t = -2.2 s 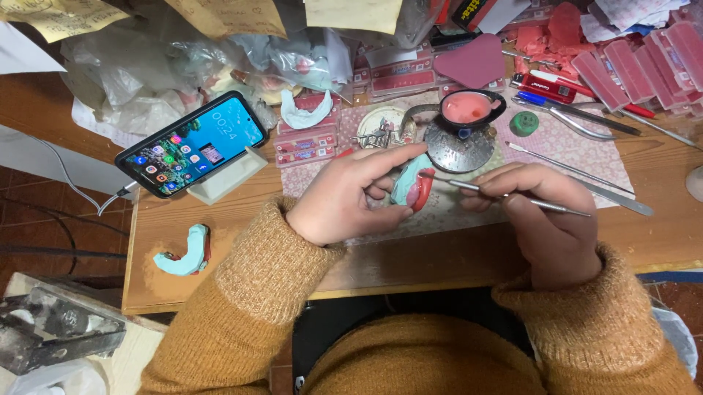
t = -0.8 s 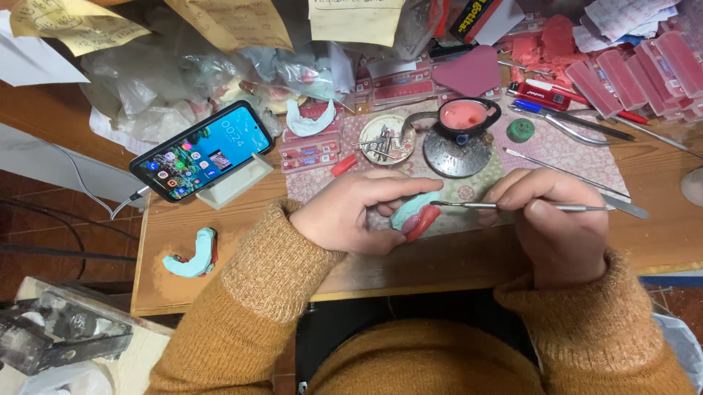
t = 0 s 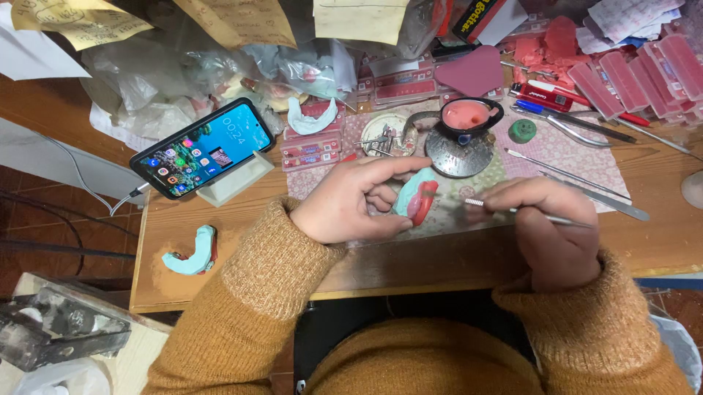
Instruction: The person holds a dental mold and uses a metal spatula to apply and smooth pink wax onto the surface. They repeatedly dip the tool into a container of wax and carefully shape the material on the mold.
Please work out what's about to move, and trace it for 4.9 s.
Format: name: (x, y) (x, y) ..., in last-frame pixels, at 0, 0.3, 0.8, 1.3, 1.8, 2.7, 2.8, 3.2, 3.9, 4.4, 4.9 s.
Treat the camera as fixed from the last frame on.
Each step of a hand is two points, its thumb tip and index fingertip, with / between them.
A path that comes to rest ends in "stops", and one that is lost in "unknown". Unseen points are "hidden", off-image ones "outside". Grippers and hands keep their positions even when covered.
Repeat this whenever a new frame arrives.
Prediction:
light blue dental mold with pink wax rim: (417, 196) (415, 185) (415, 176) (413, 181) (413, 182) (414, 178) (414, 177) (413, 178) (411, 184) stops
metal wax spatula: (509, 210) (556, 153) (545, 147) (495, 201) (496, 211) (552, 145) (547, 145) (547, 151) (498, 206) stops
left hand: (406, 226)/(429, 163) (406, 218)/(423, 151) (405, 210)/(419, 139) (400, 212)/(418, 143) (400, 212)/(419, 145) (401, 211)/(422, 142) (403, 212)/(422, 141) (402, 212)/(421, 142) (395, 215)/(415, 151) stops
right hand: (524, 210)/(497, 209) (568, 147)/(545, 143) (556, 139)/(534, 139) (518, 204)/(497, 201) (501, 214)/(486, 207) (564, 137)/(543, 138) (565, 135)/(541, 138) (559, 144)/(537, 147) (500, 213)/(485, 211) (503, 209)/(487, 201) (505, 212)/(490, 207)

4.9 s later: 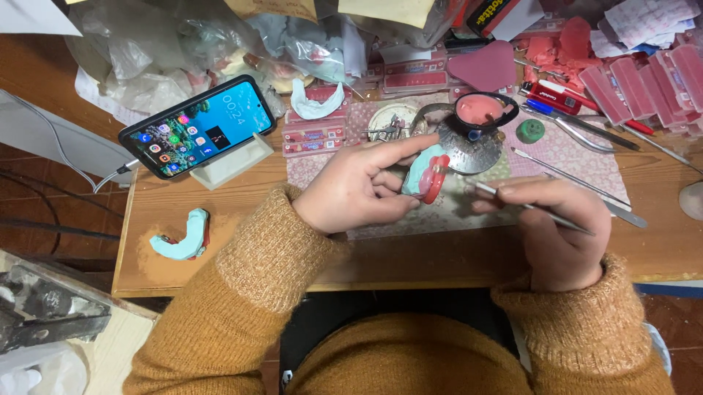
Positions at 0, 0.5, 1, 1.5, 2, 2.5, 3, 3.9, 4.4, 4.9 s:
metal wax spatula: (514, 199) (517, 206) (561, 149) (527, 195) (507, 205) (516, 197) (510, 214) (558, 151) (523, 205) (515, 217)
left hand: (408, 206)/(434, 139) (409, 204)/(433, 133) (411, 197)/(428, 127) (408, 200)/(432, 133) (408, 201)/(429, 137) (407, 203)/(436, 140) (407, 205)/(437, 140) (412, 201)/(432, 137) (411, 207)/(436, 152) (408, 209)/(434, 153)
right hand: (521, 208)/(505, 203) (534, 207)/(515, 205) (575, 141)/(554, 142) (544, 192)/(524, 190) (509, 215)/(496, 202) (519, 207)/(504, 196) (519, 218)/(503, 206) (575, 144)/(551, 147) (544, 196)/(520, 203) (529, 214)/(505, 219)

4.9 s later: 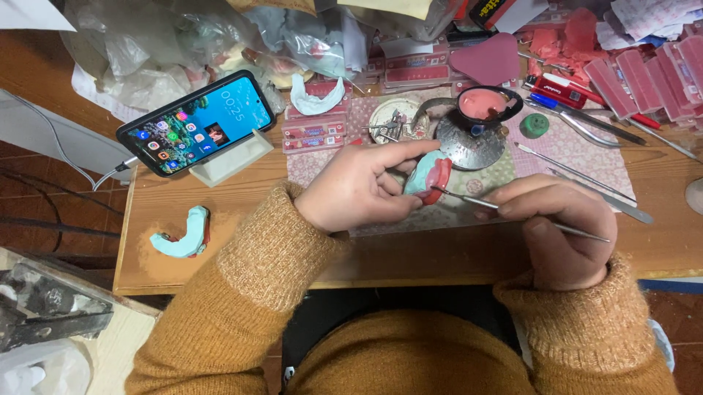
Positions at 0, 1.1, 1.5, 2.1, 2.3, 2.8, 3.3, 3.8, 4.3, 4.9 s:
light blue dental mold with pink wax rim: (429, 178) (432, 175) (425, 161) (422, 171) (424, 174) (424, 176) (427, 178) (433, 181) (424, 172) (426, 173)
metal wax spatula: (521, 214) (523, 210) (565, 145) (567, 150) (534, 193) (514, 202) (513, 210) (523, 196) (573, 152) (568, 143)
left hand: (411, 206)/(438, 149) (410, 205)/(441, 141) (413, 195)/(430, 123) (411, 201)/(432, 139) (412, 203)/(430, 144) (409, 205)/(430, 148) (409, 206)/(433, 150) (415, 211)/(442, 146) (414, 206)/(438, 141) (418, 190)/(439, 143)
right hand: (535, 210)/(511, 216) (534, 211)/(515, 215) (570, 151)/(555, 149) (584, 149)/(561, 148) (548, 193)/(529, 186) (511, 209)/(503, 201) (515, 210)/(507, 202) (527, 203)/(511, 197) (570, 157)/(560, 155) (579, 138)/(562, 136)

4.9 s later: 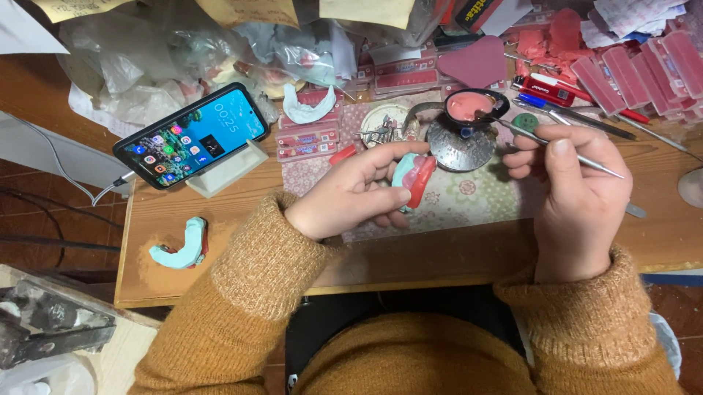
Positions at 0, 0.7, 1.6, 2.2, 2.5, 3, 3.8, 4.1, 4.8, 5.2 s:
light blue dental mold with pink wax rim: (413, 180) (415, 187) (405, 178) (399, 187) (400, 188) (402, 190) (416, 193) (418, 197) (407, 186) (401, 191)
metal wax spatula: (549, 145) (498, 215) (550, 146) (491, 197) (482, 214) (481, 222) (531, 195) (518, 213) (547, 146) (495, 210)
left hand: (406, 197)/(425, 149) (408, 205)/(425, 161) (413, 211)/(424, 153) (410, 217)/(408, 160) (409, 217)/(408, 163) (416, 219)/(408, 161) (405, 207)/(424, 159) (406, 210)/(430, 162) (416, 215)/(418, 151) (413, 219)/(411, 164)
right hand: (559, 140)/(543, 139) (504, 213)/(492, 208) (562, 138)/(543, 140) (507, 204)/(492, 192) (488, 218)/(476, 204) (486, 228)/(474, 211) (544, 218)/(519, 200) (537, 223)/(513, 207) (557, 143)/(539, 140) (508, 211)/(491, 200)

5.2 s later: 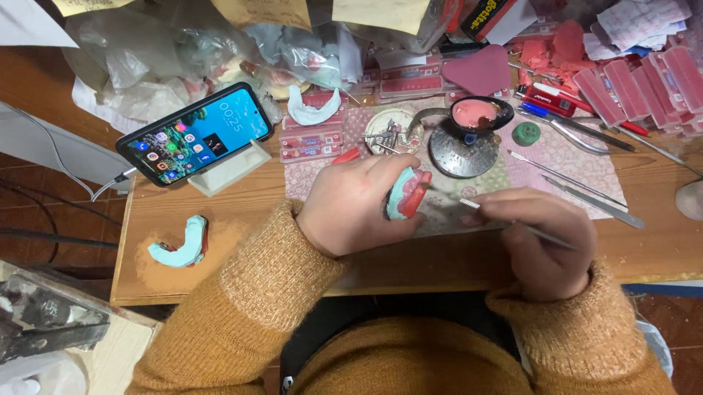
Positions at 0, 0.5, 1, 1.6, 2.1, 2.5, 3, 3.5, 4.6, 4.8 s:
metal wax spatula: (501, 215) (488, 224) (554, 156) (492, 212) (495, 211) (553, 155) (491, 212) (485, 221) (493, 220) (499, 207)
right hand: (514, 216)/(497, 205) (496, 226)/(483, 214) (568, 151)/(547, 147) (492, 223)/(480, 209) (496, 217)/(484, 205) (568, 148)/(548, 147) (502, 209)/(490, 201) (490, 226)/(479, 211) (497, 230)/(486, 217) (501, 219)/(490, 206)

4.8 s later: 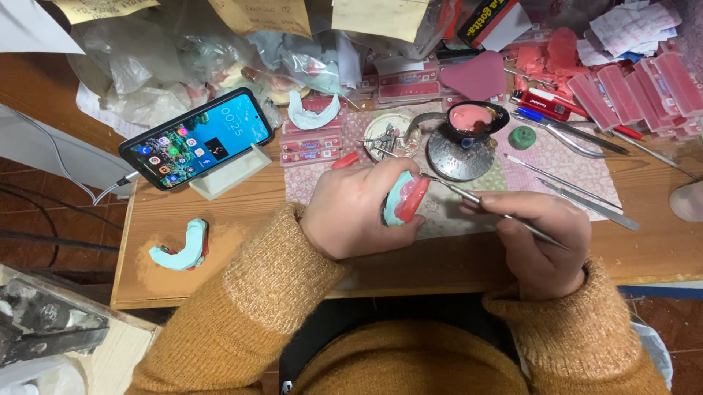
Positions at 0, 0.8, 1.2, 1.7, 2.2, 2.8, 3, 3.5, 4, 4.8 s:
metal wax spatula: (495, 210) (541, 161) (483, 218) (474, 232) (474, 234) (484, 222) (490, 212) (542, 162) (538, 178) (466, 233)
left hand: (420, 222)/(413, 176) (417, 216)/(406, 168) (413, 217)/(401, 166) (413, 219)/(400, 165) (413, 215)/(400, 158) (413, 215)/(401, 162) (413, 218)/(401, 159) (408, 198)/(413, 183) (421, 215)/(409, 175) (411, 212)/(399, 174)
right hand: (498, 221)/(486, 208) (550, 156)/(533, 155) (501, 215)/(489, 206) (476, 237)/(467, 224) (479, 241)/(469, 226) (487, 233)/(476, 222) (490, 219)/(480, 208) (554, 157)/(538, 154) (540, 173)/(527, 175) (472, 242)/(460, 227)

